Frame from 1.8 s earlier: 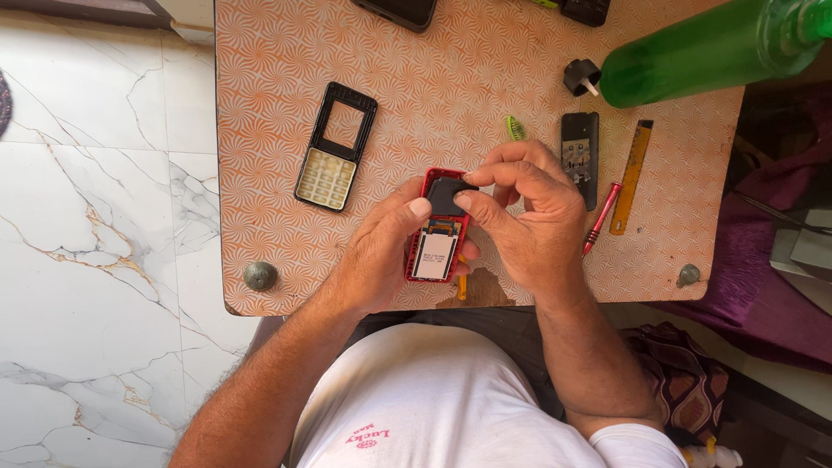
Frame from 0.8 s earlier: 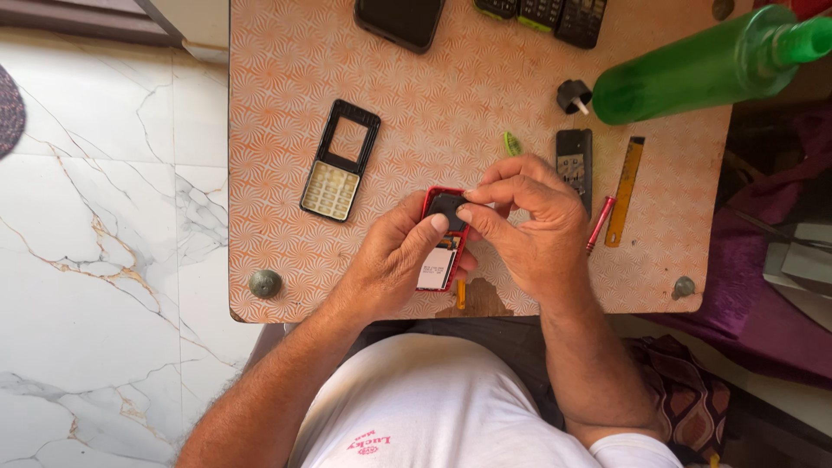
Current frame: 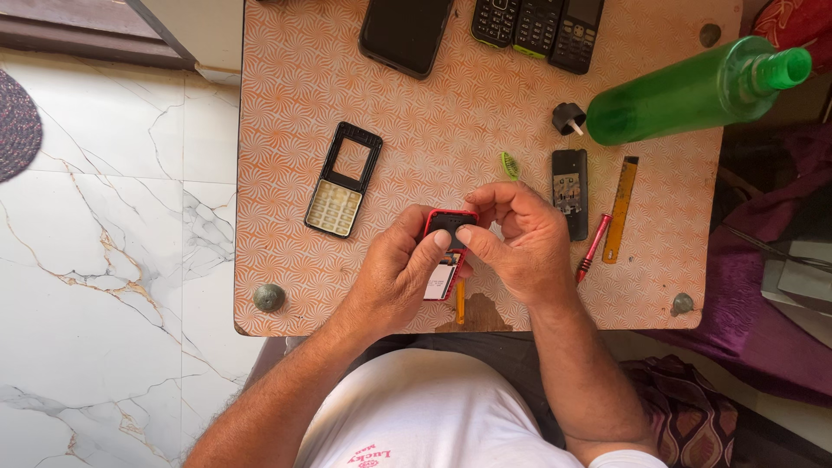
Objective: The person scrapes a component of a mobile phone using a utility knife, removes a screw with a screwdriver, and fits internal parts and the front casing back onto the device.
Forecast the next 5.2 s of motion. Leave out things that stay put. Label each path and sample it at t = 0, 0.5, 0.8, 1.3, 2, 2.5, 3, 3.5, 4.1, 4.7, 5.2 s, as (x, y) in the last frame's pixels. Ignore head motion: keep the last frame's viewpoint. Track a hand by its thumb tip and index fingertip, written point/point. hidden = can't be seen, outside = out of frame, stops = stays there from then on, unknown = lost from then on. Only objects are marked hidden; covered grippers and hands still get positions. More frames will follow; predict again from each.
small black plastic cover piece: (451, 229) (448, 229) (452, 232) (448, 238) (450, 240) (451, 243) (451, 240) (452, 236) (451, 240) stops
left hand: (445, 233)/(462, 223) (443, 233)/(459, 224) (449, 241)/(454, 234) (445, 241)/(443, 225) (451, 248)/(450, 228) (452, 239)/(449, 230) (452, 244)/(451, 230) (451, 243)/(449, 227) (452, 245)/(446, 232) (452, 240)/(446, 236) (449, 238)/(450, 230)
right hand: (464, 233)/(472, 201) (466, 230)/(463, 207) (468, 231)/(467, 211) (465, 237)/(464, 220) (469, 243)/(465, 227) stops

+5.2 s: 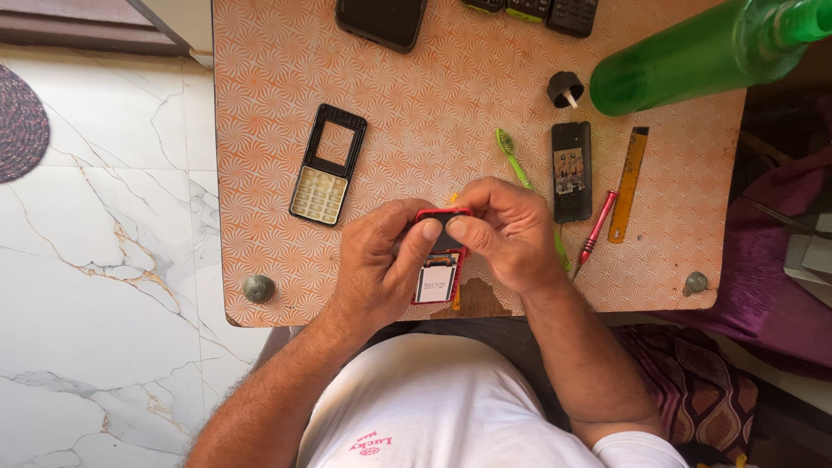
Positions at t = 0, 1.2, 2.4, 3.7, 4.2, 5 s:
right hand: (457, 225)/(456, 218) (457, 225)/(452, 198) (451, 215)/(452, 211) stops

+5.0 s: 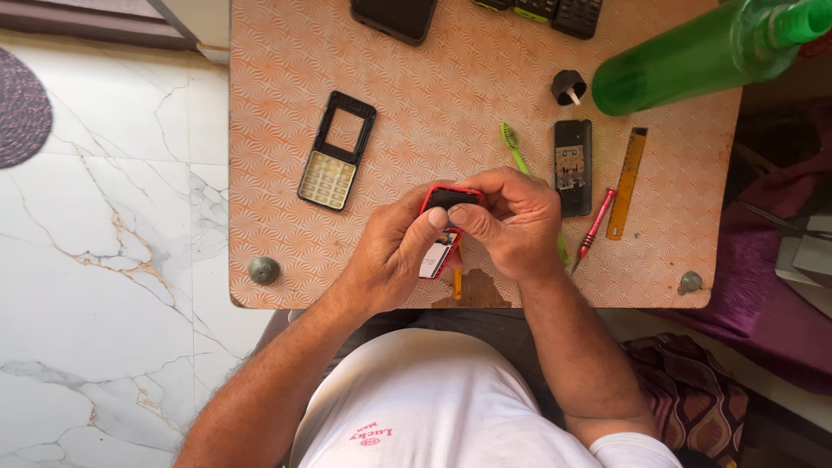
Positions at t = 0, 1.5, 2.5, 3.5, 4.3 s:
red mobile phone body: (443, 233) (427, 221) (438, 216) (445, 222) (447, 224)
small black plastic cover piece: (451, 202) (432, 191) (442, 187) hidden hidden
left hand: (439, 211)/(464, 194) (400, 199)/(445, 191) (410, 199)/(454, 185) (416, 196)/(465, 185) (447, 203)/(466, 187)
right hand: (458, 210)/(462, 192) (431, 301)/(452, 262) (437, 268)/(447, 243) (463, 194)/(476, 174) (465, 205)/(473, 182)

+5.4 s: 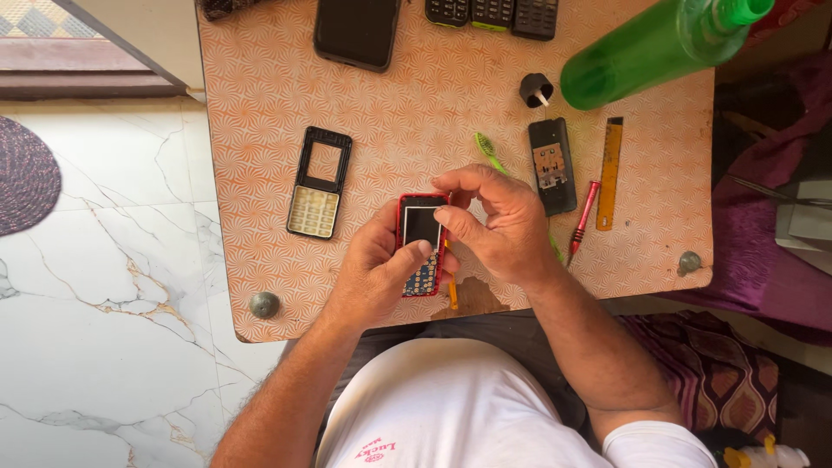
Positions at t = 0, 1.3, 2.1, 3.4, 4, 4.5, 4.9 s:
red mobile phone body: (420, 244) (415, 240) (417, 242) (404, 242) (412, 234) (415, 223) (417, 222)
white keypad membrane sheet: (550, 166) (550, 166) (550, 171) (444, 229) (452, 234) (439, 255) (432, 254)
left hand: (426, 247)/(437, 204) (427, 229)/(434, 207) (429, 233)/(437, 210) (437, 244)/(425, 214) (378, 224)/(416, 186) (383, 229)/(420, 179) (409, 264)/(425, 182)
right hand: (442, 216)/(440, 186) (556, 174)/(554, 146) (548, 178)/(546, 151) (459, 242)/(455, 219) (459, 237)/(465, 241) (456, 262)/(456, 239) (452, 261)/(460, 242)

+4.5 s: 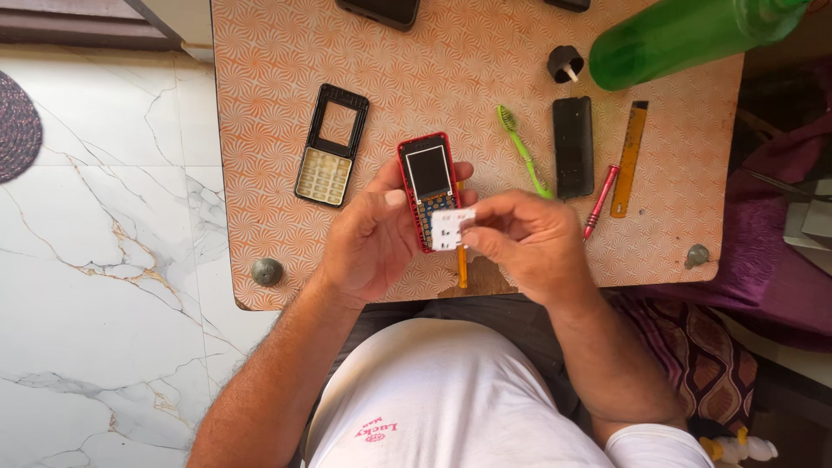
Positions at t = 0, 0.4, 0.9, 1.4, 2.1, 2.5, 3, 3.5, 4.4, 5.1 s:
white keypad membrane sheet: (452, 229) (445, 227) (446, 228) (447, 229) hidden hidden hidden hidden hidden (485, 273)
left hand: (398, 196)/(437, 146) (421, 236)/(443, 149) (438, 232)/(447, 152) (437, 233)/(449, 154) (419, 246)/(454, 160) (420, 248)/(456, 162) (425, 245)/(455, 165) (421, 245)/(450, 165) (418, 242)/(445, 164) (412, 245)/(441, 160)
right hand: (469, 236)/(471, 213) (464, 236)/(473, 216) (462, 235)/(471, 215) (462, 236)/(472, 216) (472, 293)/(435, 230) (472, 287)/(434, 224) (468, 282)/(435, 223) (492, 282)/(466, 218) (475, 305)/(435, 255) (500, 286)/(492, 242)

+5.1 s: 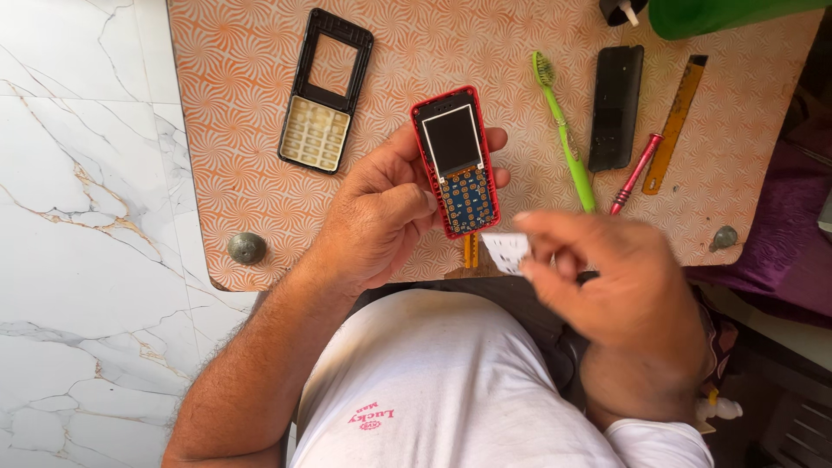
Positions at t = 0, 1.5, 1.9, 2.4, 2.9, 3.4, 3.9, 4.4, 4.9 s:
white keypad membrane sheet: (507, 251) (479, 203) (476, 205) stops
left hand: (426, 215)/(469, 108) (447, 219)/(479, 116) (450, 218)/(478, 118) (458, 216)/(482, 118) (461, 215)/(481, 123) (457, 216)/(481, 123) (452, 222)/(481, 123) (457, 215)/(484, 121) (463, 212)/(484, 126)
right hand: (523, 266)/(522, 217) (499, 208)/(514, 184) (494, 212)/(510, 186) (493, 209)/(508, 188) (492, 212)/(506, 189) stops

